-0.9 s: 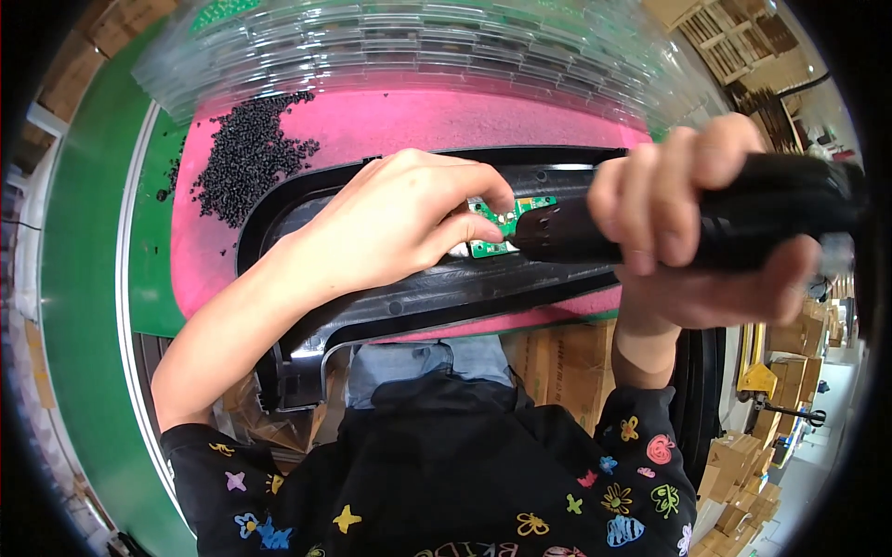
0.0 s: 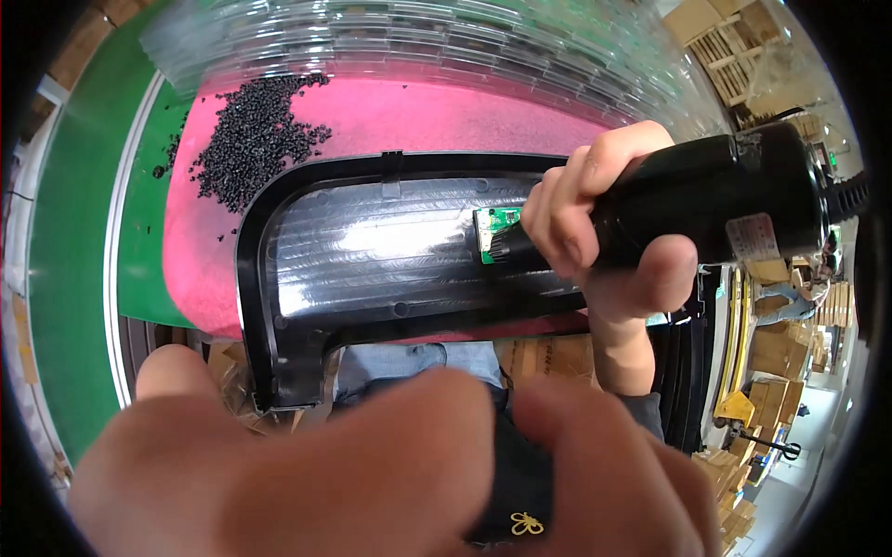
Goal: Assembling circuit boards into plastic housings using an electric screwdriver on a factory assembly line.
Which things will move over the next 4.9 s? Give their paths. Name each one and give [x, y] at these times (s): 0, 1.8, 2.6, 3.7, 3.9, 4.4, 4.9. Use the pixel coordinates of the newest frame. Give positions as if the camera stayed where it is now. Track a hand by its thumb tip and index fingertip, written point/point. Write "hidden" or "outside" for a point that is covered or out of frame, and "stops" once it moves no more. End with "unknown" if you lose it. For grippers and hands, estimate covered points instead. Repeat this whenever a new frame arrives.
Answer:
black electric screwdriver: [672, 203] [559, 116] stops
black plastic housing with circuit board: [453, 253] [46, 308] hidden [54, 391] stops
black plastic housing: hidden hidden [673, 383] [484, 272] [462, 253] [447, 246] [478, 255]
green circuit board: hidden hidden hidden hidden outside outside [536, 52]
left hand: [510, 440]/[541, 413] [73, 381]/[78, 345] [226, 253]/[205, 201] [286, 274]/[281, 293] [270, 271]/[266, 295] [267, 244]/[264, 268] [423, 153]/[411, 15]
right hand: [692, 251]/[578, 152] [671, 297]/[701, 289] [670, 359]/[681, 365] outside outside unknown

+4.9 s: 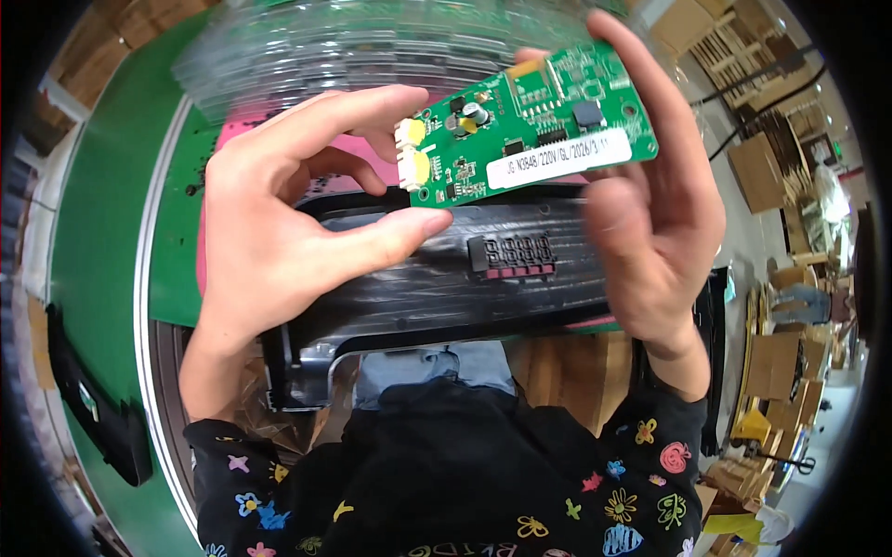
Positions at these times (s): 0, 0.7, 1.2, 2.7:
black electric screwdriver: [565, 153] [565, 153] [565, 153] [638, 163]
green circuit board: [527, 128] [518, 262] [515, 259] [498, 283]
left hand: [434, 225]/[420, 98] [477, 280]/[490, 224] [475, 282]/[488, 221] [457, 217]/[473, 199]
right hand: [595, 177]/[601, 27] [573, 283]/[574, 222] [570, 280]/[570, 220] [735, 145]/[666, 96]

